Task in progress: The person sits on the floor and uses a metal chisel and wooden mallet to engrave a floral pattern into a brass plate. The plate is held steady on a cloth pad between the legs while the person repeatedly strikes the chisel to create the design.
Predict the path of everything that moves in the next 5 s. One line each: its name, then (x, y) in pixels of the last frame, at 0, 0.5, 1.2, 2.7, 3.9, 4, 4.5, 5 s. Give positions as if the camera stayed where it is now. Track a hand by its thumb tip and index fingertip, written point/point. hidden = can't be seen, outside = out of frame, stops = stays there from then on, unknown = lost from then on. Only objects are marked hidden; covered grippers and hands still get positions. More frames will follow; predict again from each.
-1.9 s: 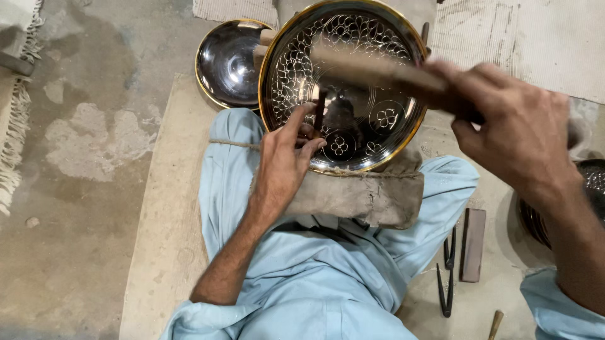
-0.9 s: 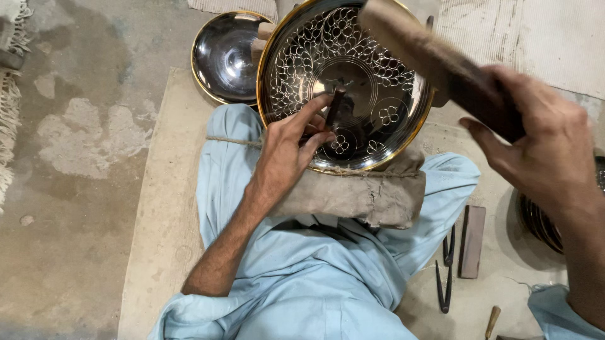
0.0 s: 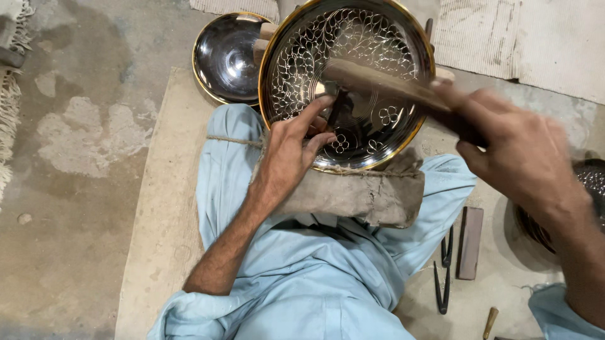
wooden mallet: (421, 100) (425, 107) (436, 82) (449, 193) (439, 64) (430, 95) (431, 95) (442, 61)
metal chisel: (335, 113) (336, 115) (337, 116) (363, 151) (324, 117) (321, 117) stops
left hand: (331, 138)/(331, 100) (328, 140)/(332, 99) (332, 144)/(333, 103) (339, 157)/(371, 138) (323, 142)/(320, 102) (321, 141)/(316, 104) (326, 140)/(311, 103) (328, 141)/(311, 102)
right hand: (461, 148)/(444, 95) (466, 143)/(444, 95) (461, 141)/(462, 90) (440, 219)/(464, 185) (478, 115)/(466, 52) (472, 123)/(438, 77) (478, 128)/(448, 77) (485, 104)/(469, 42)

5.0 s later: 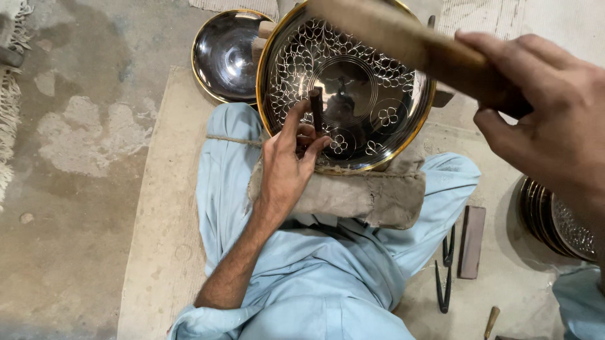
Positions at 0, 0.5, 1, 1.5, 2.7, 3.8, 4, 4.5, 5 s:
wooden mallet: (444, 59) (438, 67) (459, 92) (502, 131) (432, 92) (436, 94) (450, 80) (479, 168) (463, 209)
metal chisel: (318, 113) (326, 114) (343, 119) (363, 134) (321, 116) (329, 117) (347, 124) (385, 157) (382, 169)
left hand: (328, 140)/(311, 101) (328, 142)/(321, 103) (337, 145)/(341, 102) (346, 152)/(369, 115) (330, 141)/(315, 101) (334, 145)/(323, 106) (342, 150)/(346, 110) (355, 162)/(389, 144) (356, 164)/(393, 156)
right hand: (488, 103)/(473, 39) (487, 112)/(467, 53) (472, 148)/(478, 84) (461, 187)/(484, 157) (486, 117)/(447, 74) (495, 121)/(450, 69) (487, 125)/(480, 66) (473, 196)/(500, 165) (454, 220)/(479, 200)

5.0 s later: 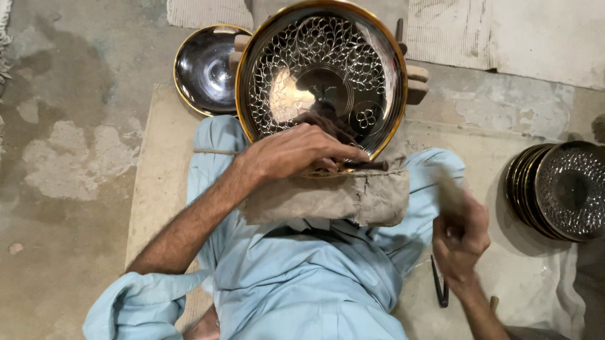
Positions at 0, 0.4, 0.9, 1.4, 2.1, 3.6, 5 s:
wooden mallet: (450, 202) (425, 189) (449, 170) (475, 66) (383, 24) (450, 125) (449, 126)
metal chisel: (363, 166) (356, 154) (305, 84) (305, 87) (306, 88) (358, 109) (348, 96)
left hand: (338, 163)/(373, 152) (338, 154)/(367, 147) (316, 111)/(295, 64) (320, 107)/(302, 69) (323, 106)/(301, 72) (342, 129)/(366, 94) (336, 113)/(358, 82)
right hand: (443, 214)/(465, 192) (431, 217)/(445, 190) (418, 201)/(424, 199) (471, 118)/(505, 64) (442, 67)/(413, 11) (443, 160)/(460, 130) (430, 173)/(447, 153)

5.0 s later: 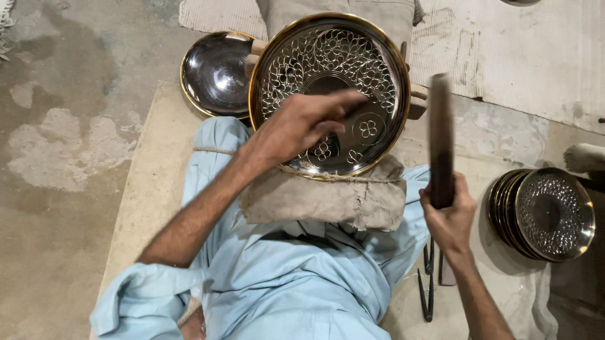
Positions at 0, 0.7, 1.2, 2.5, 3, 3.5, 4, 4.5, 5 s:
wooden mallet: (441, 146) (460, 98) (412, 92) (386, 56) (432, 78) (473, 117) (433, 141) (423, 133) (410, 121)
metal chisel: (354, 111) (348, 106) (343, 102) (319, 97) (341, 104) (354, 123) (353, 112) (356, 117) (355, 119)
left hand: (341, 126)/(364, 98) (334, 129)/(351, 90) (333, 123)/(345, 87) (328, 119)/(315, 84) (331, 128)/(338, 90) (338, 137)/(363, 110) (337, 131)/(362, 100) (339, 131)/(366, 104) (336, 132)/(366, 103)
right hand: (422, 189)/(438, 171) (449, 154)/(471, 120) (457, 133)/(455, 82) (434, 90)/(417, 35) (443, 125)/(449, 77) (434, 166)/(446, 144) (428, 182)/(444, 158) (441, 166)/(453, 144) (432, 159)/(445, 137)

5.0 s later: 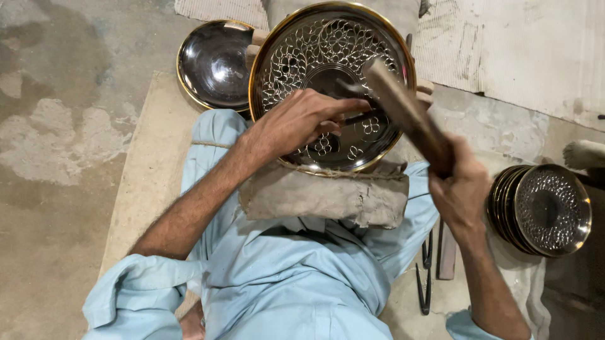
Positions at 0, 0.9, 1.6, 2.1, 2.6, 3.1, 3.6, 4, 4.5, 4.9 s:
wooden mallet: (414, 121) (453, 57) (374, 59) (387, 65) (416, 92) (458, 164) (434, 130) (447, 122) (412, 127) (471, 112)
metal chisel: (359, 117) (327, 95) (307, 97) (326, 99) (349, 109) (362, 138) (350, 110) (361, 121) stops
left hand: (340, 130)/(372, 102) (325, 122)/(321, 80) (321, 121)/(304, 87) (327, 126)/(323, 88) (333, 131)/(346, 98) (331, 138)/(362, 129) (332, 130)/(357, 95) (337, 136)/(367, 112) (337, 138)/(365, 112) (333, 134)/(359, 108)
right hand: (435, 160)/(448, 137) (437, 106)/(451, 58) (419, 81)/(396, 37) (439, 96)/(431, 59) (443, 136)/(454, 108) (425, 171)/(441, 159) (432, 178)/(454, 146) (430, 173)/(460, 145) (430, 165)/(442, 149) (424, 165)/(434, 147)

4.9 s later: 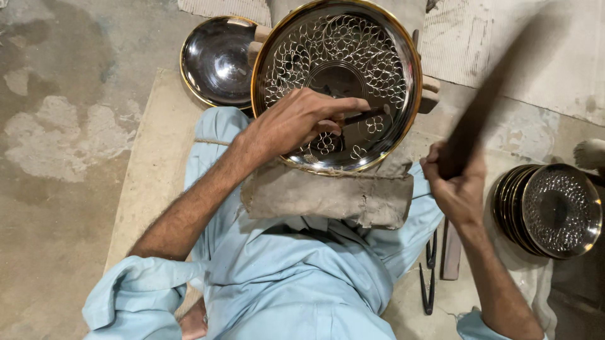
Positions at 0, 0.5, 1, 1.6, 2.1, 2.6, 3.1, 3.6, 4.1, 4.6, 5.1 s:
wooden mallet: (482, 109) (493, 83) (479, 61) (452, 40) (403, 35) (354, 41) (378, 43) (425, 63) (482, 112) (446, 181) (449, 121)
metal chisel: (364, 115) (357, 108) (348, 99) (328, 91) (310, 96) (297, 102) (305, 99) (336, 101) (358, 120) (363, 153) (347, 102)
left hand: (338, 130)/(365, 103) (335, 129)/(356, 94) (332, 125)/(343, 85) (323, 117)/(322, 81) (318, 117)/(304, 80) (318, 117)/(297, 100) (322, 121)/(305, 91) (327, 129)/(331, 93) (336, 137)/(362, 107) (330, 136)/(370, 140) (329, 125)/(347, 87)
right hand: (432, 163)/(442, 144) (436, 149)/(451, 120) (443, 133)/(456, 92) (444, 96)/(461, 34) (442, 82)/(425, 21) (422, 72)/(390, 17) (436, 76)/(410, 17) (452, 111)/(455, 75) (438, 154)/(448, 139) (432, 174)/(436, 167) (439, 164)/(464, 138)

